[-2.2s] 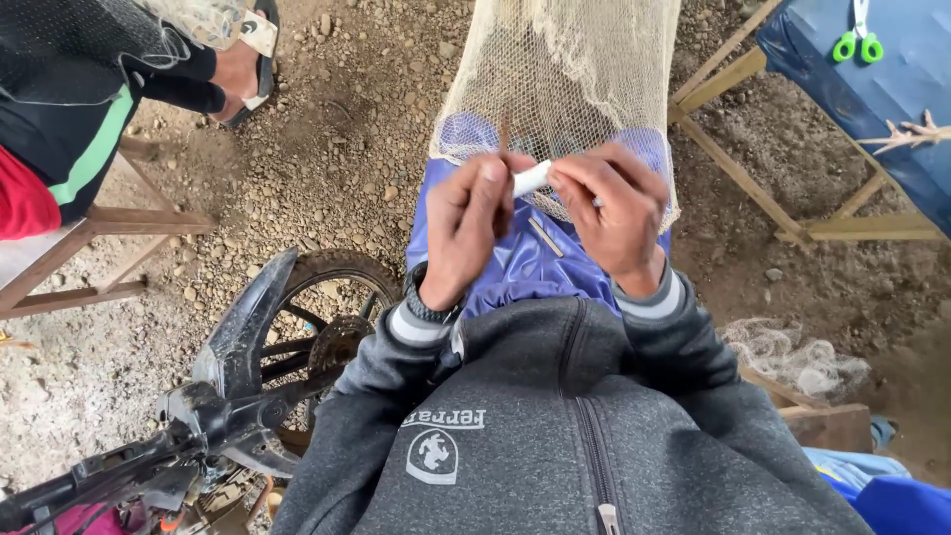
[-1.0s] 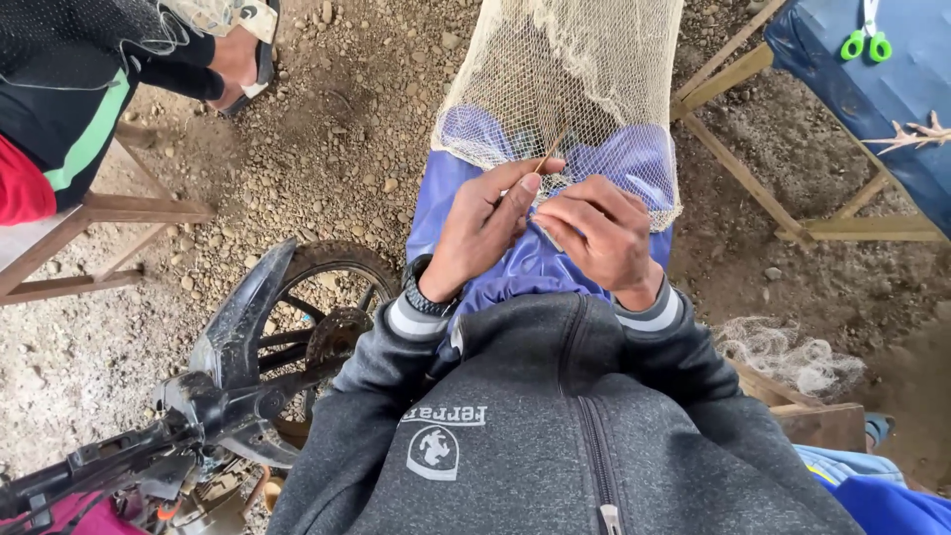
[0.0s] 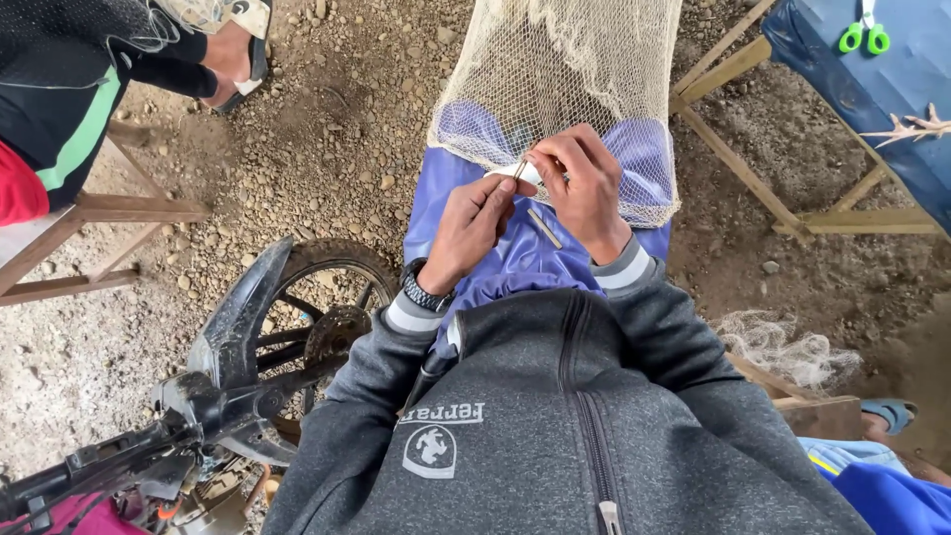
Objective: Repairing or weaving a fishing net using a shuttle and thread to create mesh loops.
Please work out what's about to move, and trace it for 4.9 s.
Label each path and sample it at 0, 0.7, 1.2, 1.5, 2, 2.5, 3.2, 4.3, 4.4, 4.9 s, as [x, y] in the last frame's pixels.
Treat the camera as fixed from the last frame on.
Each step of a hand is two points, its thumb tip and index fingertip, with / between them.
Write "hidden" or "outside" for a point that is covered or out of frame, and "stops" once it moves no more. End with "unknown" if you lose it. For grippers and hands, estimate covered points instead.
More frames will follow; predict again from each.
wooden netting shuttle: [516, 174] [508, 173] [475, 162] [477, 142] [474, 167] [471, 193] [458, 149] [481, 91] [488, 93] [520, 102]
white thread spool: [519, 174] [529, 169] [540, 161] [558, 200] [565, 219] [573, 201] [575, 184] [598, 199] stops
cream mesh fishing net: [562, 89] [562, 89] [562, 89] [564, 91] [569, 85] [570, 86] [571, 55] [570, 80] stops
left hand: [506, 177]/[529, 195] [498, 181]/[516, 194] [469, 171]/[491, 176] [476, 143]/[485, 132] [482, 172]/[481, 164] [470, 203]/[471, 203] [456, 152]/[462, 157] [474, 82]/[504, 86] [483, 81]/[510, 88] [518, 120]/[536, 88]
right hand: [531, 148]/[537, 153] [521, 155]/[510, 148] [519, 172]/[533, 142] [550, 190]/[542, 177] [562, 196]/[555, 185] [562, 185]/[578, 159] [565, 184]/[580, 169] [525, 222]/[510, 211] [519, 228]/[511, 217] [587, 174]/[587, 169]

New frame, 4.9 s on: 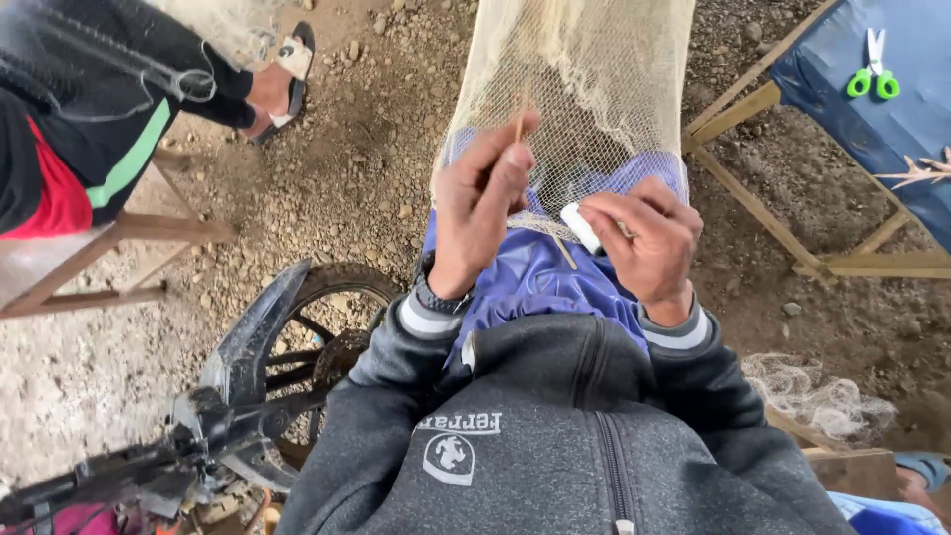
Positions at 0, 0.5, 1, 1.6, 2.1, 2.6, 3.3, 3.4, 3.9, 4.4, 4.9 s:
wooden netting shuttle: [519, 134] [554, 184] [561, 198] [491, 157] [468, 146] [532, 191] [462, 144] [431, 120] [448, 121] [528, 188] [471, 152]
left hand: [517, 150]/[535, 121] [537, 198]/[568, 194] [543, 210]/[573, 217] [479, 163]/[518, 165] [462, 132]/[490, 130] [519, 199]/[555, 202] [446, 128]/[487, 131] [412, 110]/[453, 100] [437, 114]/[466, 92] [515, 198]/[550, 192] [458, 157]/[495, 147]
right hand: [586, 203]/[586, 198] [575, 176]/[577, 175] [579, 165]/[589, 168] [554, 206]/[547, 206] [520, 241]/[518, 228] [550, 166]/[550, 164] [528, 203]/[523, 210] [513, 224]/[514, 213] [515, 240]/[513, 226] [542, 162]/[544, 162] [530, 187]/[529, 188]

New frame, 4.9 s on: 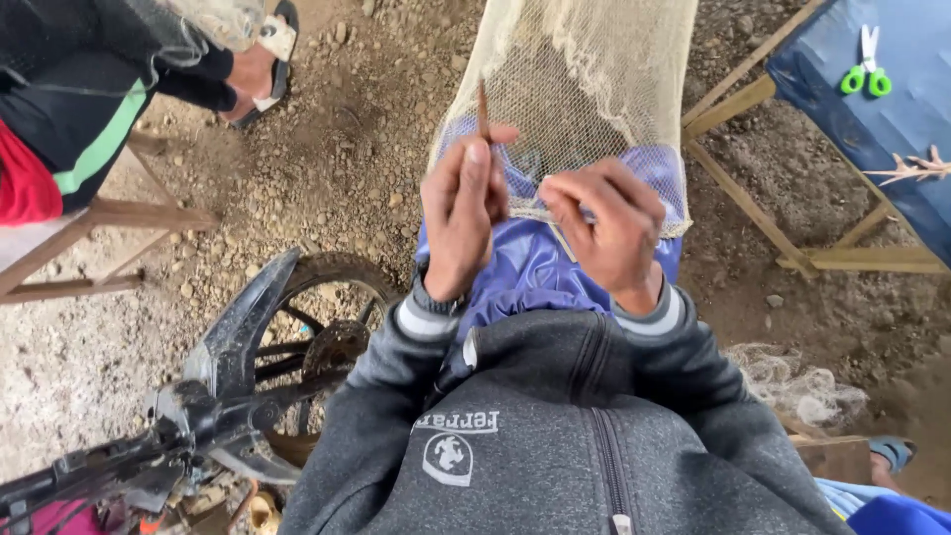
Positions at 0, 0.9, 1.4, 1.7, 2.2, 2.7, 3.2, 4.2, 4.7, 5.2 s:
wooden netting shuttle: [484, 141] [478, 125] [518, 149] [548, 192] [544, 189] [486, 125] [537, 187] [482, 142] [370, 127] [449, 126]
left hand: [470, 146]/[509, 137] [471, 109]/[493, 97] [516, 153]/[543, 135] [535, 202]/[564, 193] [535, 202]/[563, 202] [477, 109]/[509, 88] [529, 197]/[561, 193] [472, 149]/[507, 139] [361, 139]/[392, 129] [440, 114]/[474, 92]
right hand: [544, 180]/[543, 180] [511, 247]/[507, 243] [575, 199]/[571, 197] [568, 174]/[571, 169] [577, 166]/[574, 169] [522, 235]/[525, 228] [554, 182]/[550, 182] [540, 214]/[537, 215] [517, 278]/[505, 270] [565, 230]/[554, 224]

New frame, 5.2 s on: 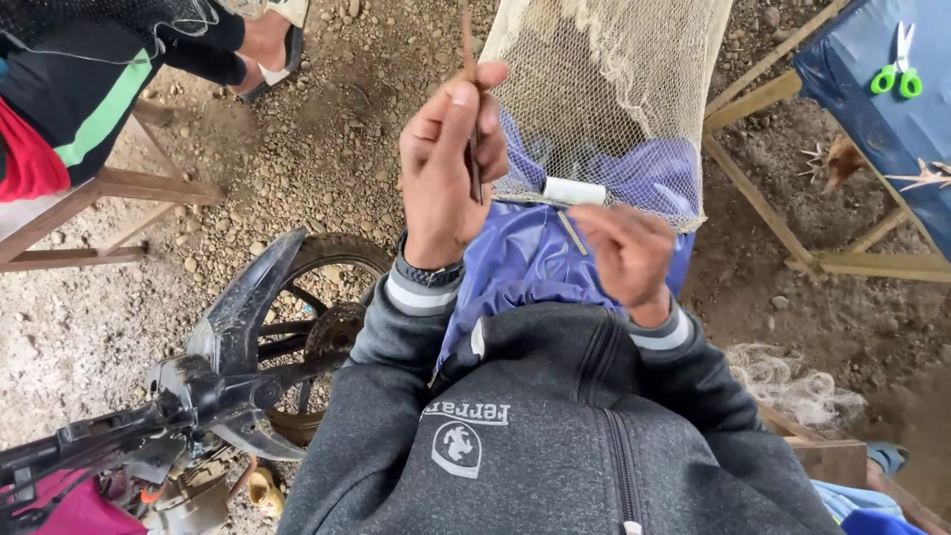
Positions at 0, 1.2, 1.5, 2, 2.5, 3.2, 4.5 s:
wooden netting shuttle: [473, 107] [518, 114] [519, 123] [565, 179] [557, 178] [503, 122] [485, 111]
left hand: [464, 94]/[500, 72] [508, 99]/[537, 105] [518, 114]/[550, 93] [549, 189]/[584, 199] [546, 191]/[574, 199] [500, 130]/[529, 104] [471, 100]/[516, 113]
right hand: [583, 221]/[572, 215] [532, 239]/[530, 237] [584, 208]/[587, 205] [588, 179]/[589, 178] [591, 164]/[592, 171] [600, 189]/[604, 190] [552, 215]/[542, 212]

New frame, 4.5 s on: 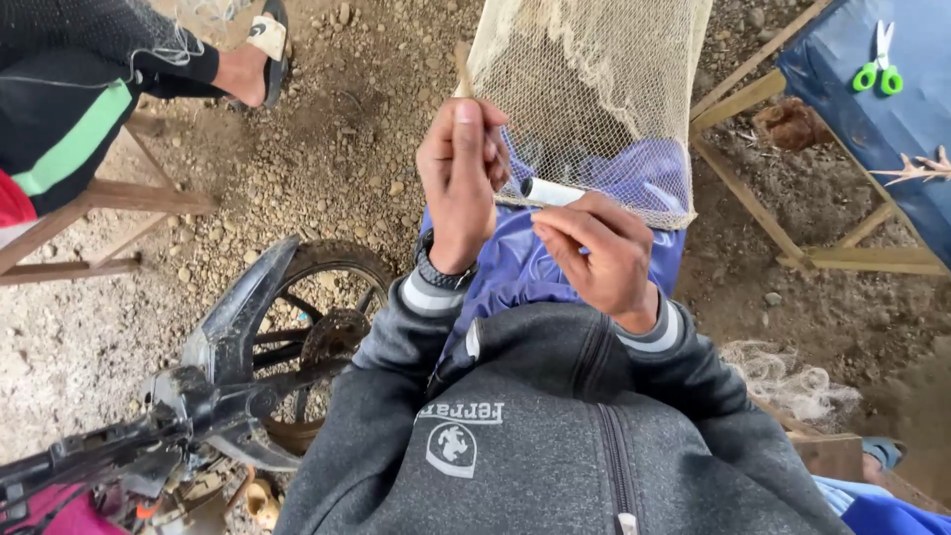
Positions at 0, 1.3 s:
wooden netting shuttle: [473, 119] [554, 190]
left hand: [459, 109]/[503, 120] [552, 197]/[565, 226]
right hand: [541, 219]/[532, 216] [573, 162]/[576, 167]

